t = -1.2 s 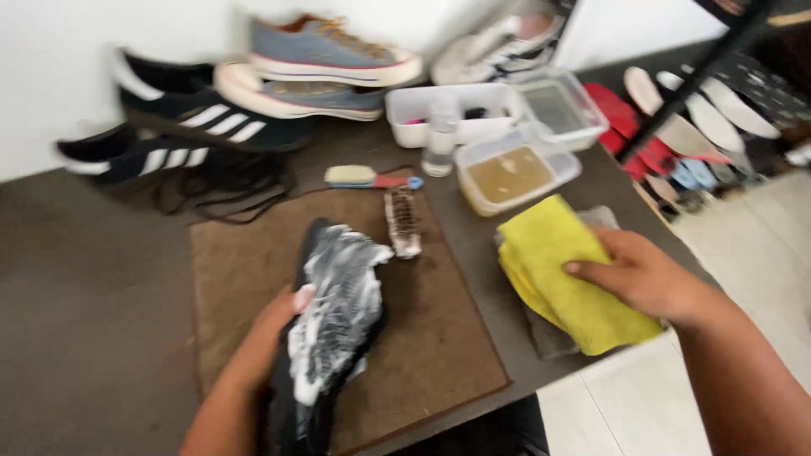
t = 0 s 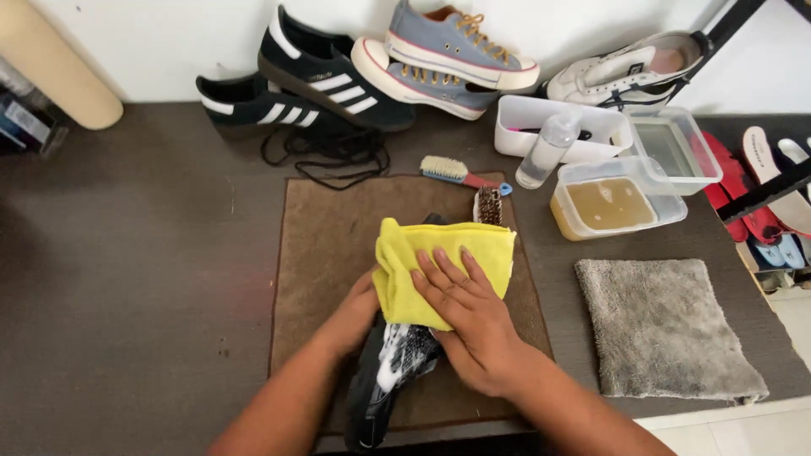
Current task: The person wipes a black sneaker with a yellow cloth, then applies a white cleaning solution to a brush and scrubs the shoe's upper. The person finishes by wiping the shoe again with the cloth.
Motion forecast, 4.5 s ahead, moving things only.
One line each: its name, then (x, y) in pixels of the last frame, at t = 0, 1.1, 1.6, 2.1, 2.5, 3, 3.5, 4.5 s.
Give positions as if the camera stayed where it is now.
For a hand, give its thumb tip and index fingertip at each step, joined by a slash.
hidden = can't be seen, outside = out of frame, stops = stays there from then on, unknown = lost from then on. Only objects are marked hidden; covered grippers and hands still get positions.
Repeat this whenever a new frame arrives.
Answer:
black sneaker: (398, 348) (418, 320) (399, 347) (415, 308) (413, 336) (391, 357) (385, 324) (401, 281)
yellow cloth: (444, 270) (560, 185) (458, 280) (447, 364) (440, 231) (419, 285) (494, 272) (384, 397)
left hand: (403, 280)/(414, 270) (412, 282)/(418, 275) (400, 279)/(413, 280) (405, 279)/(414, 279) (410, 288)/(428, 273) (391, 255)/(402, 251) (394, 268)/(404, 247) (375, 265)/(398, 241)
right hand: (436, 324)/(414, 276) (550, 243)/(556, 206) (447, 329)/(425, 302) (505, 353)/(478, 334) (504, 257)/(476, 215) (428, 337)/(385, 317) (495, 320)/(507, 275) (429, 414)/(396, 403)

